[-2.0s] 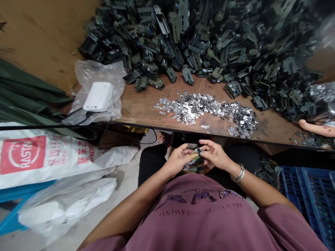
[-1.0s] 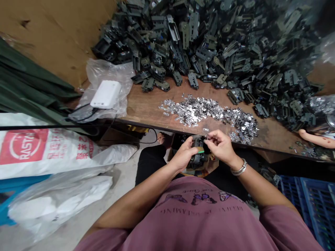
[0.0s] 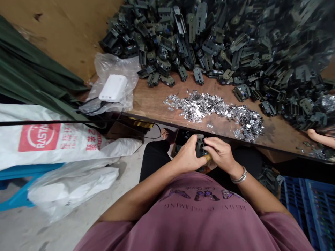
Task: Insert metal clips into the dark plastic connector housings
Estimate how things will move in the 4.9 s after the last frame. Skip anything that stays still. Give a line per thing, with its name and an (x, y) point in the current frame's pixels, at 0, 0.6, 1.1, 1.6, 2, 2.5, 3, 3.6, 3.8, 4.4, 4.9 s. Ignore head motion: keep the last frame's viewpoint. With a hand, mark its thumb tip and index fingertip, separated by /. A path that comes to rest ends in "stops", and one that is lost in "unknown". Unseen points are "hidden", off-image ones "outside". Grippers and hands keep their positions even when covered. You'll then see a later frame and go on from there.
dark plastic connector housing: (200, 146) (183, 149) hidden hidden hidden hidden hidden hidden hidden hidden hidden
dark plastic connector housing: (240, 93) (240, 93) (240, 93) (240, 93) (238, 91) (206, 142) (198, 137) (203, 136) (208, 138) (202, 146) (200, 149)
left hand: (208, 156)/(201, 147) (181, 132)/(187, 139) unknown
right hand: (206, 147)/(201, 144) (209, 148)/(206, 145) (228, 131)/(227, 128) (238, 108)/(239, 102) (238, 96)/(241, 92) (209, 142)/(207, 148) (225, 124)/(224, 128) (225, 130)/(224, 131) (220, 139)/(219, 141) (214, 152)/(207, 152) (213, 153)/(206, 153)

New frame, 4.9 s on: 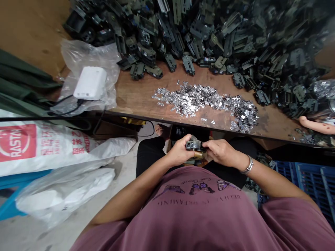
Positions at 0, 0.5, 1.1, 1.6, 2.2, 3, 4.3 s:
dark plastic connector housing: (194, 145) (189, 144) (191, 149) (188, 146) (189, 143) (188, 133) (179, 138)
small silver metal clip: (204, 119) (204, 119) (204, 119) (204, 119) (204, 119) (194, 131) hidden
left hand: (201, 154)/(195, 147) (197, 151)/(191, 142) (198, 158)/(193, 149) (196, 154)/(189, 145) (192, 150)/(192, 141) (192, 140)/(193, 128) (186, 136)/(180, 144)
right hand: (208, 148)/(201, 148) (212, 147)/(207, 139) (203, 152)/(197, 148) (207, 150)/(204, 141) (197, 143)/(194, 133) (195, 131)/(196, 131) (198, 147)/(193, 145)

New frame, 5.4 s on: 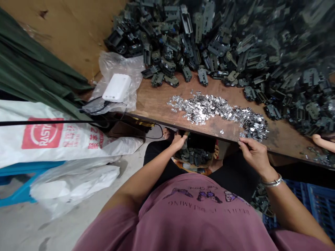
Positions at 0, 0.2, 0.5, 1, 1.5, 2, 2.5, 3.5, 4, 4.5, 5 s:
dark plastic connector housing: (272, 112) (272, 112) (272, 110) (232, 135) (205, 141) (207, 149) (208, 152) (207, 154) (198, 155) (188, 150) (199, 143)
small silver metal clip: (222, 132) (222, 132) (222, 132) (221, 131) (221, 130) (217, 147) hidden hidden hidden hidden hidden
right hand: (240, 143)/(238, 140) (252, 132)/(251, 127) (268, 116)/(276, 112) (229, 141)/(231, 132) (222, 131)/(222, 133) (217, 148)/(215, 150) (221, 153)/(214, 152) (214, 152)/(211, 149) (208, 145)/(202, 141) (206, 124)/(207, 126) (203, 143)/(201, 144)

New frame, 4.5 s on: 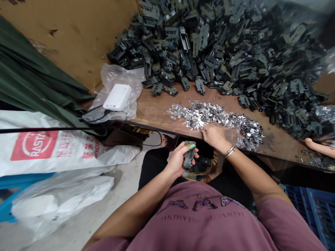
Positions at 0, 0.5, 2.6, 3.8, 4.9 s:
dark plastic connector housing: (189, 156) (199, 149) (191, 159) (201, 164) (202, 165)
left hand: (194, 147)/(192, 145) (204, 156)/(203, 147) (192, 149)/(196, 151) (207, 167)/(201, 169) (204, 165)/(199, 173)
right hand: (205, 130)/(205, 132) (203, 149)/(201, 149) (205, 161)/(202, 161) (206, 165)/(203, 167) (203, 166)/(202, 171)

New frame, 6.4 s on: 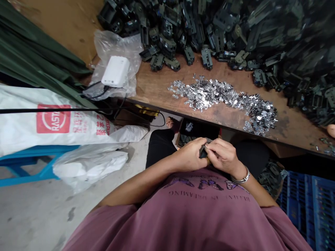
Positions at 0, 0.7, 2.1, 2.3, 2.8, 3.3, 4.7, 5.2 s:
dark plastic connector housing: (204, 151) (205, 150) (206, 147) (205, 147) (206, 147) (205, 146) (187, 127) hidden
left hand: (209, 157)/(205, 153) (209, 161)/(207, 153) (215, 157)/(211, 141) (216, 158)/(207, 147) (207, 149)/(205, 149) (213, 156)/(206, 145) (190, 130)/(188, 128) (200, 140)/(197, 140)
right hand: (208, 150)/(203, 151) (209, 148)/(206, 152) (216, 142)/(212, 140) (212, 142)/(210, 142) (210, 142)/(207, 142) (209, 142)/(207, 143) (210, 139)/(208, 139) (251, 97)/(253, 92)

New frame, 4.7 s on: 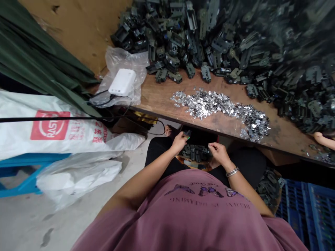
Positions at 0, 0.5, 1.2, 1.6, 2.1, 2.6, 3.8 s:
dark plastic connector housing: (252, 91) (252, 91) (244, 95) (212, 129) (201, 135) (205, 135) (199, 147)
left hand: (190, 137)/(187, 136) (200, 147)/(197, 147) (214, 136)/(212, 137) (217, 130)/(214, 133) (210, 139)/(206, 140) (214, 142)/(207, 136) (206, 155)/(202, 144)
right hand: (209, 146)/(206, 146) (245, 107)/(246, 103) (246, 99)/(247, 98) (223, 135)/(223, 129) (234, 128)/(233, 129) (228, 127)/(228, 129) (213, 147)/(210, 147)

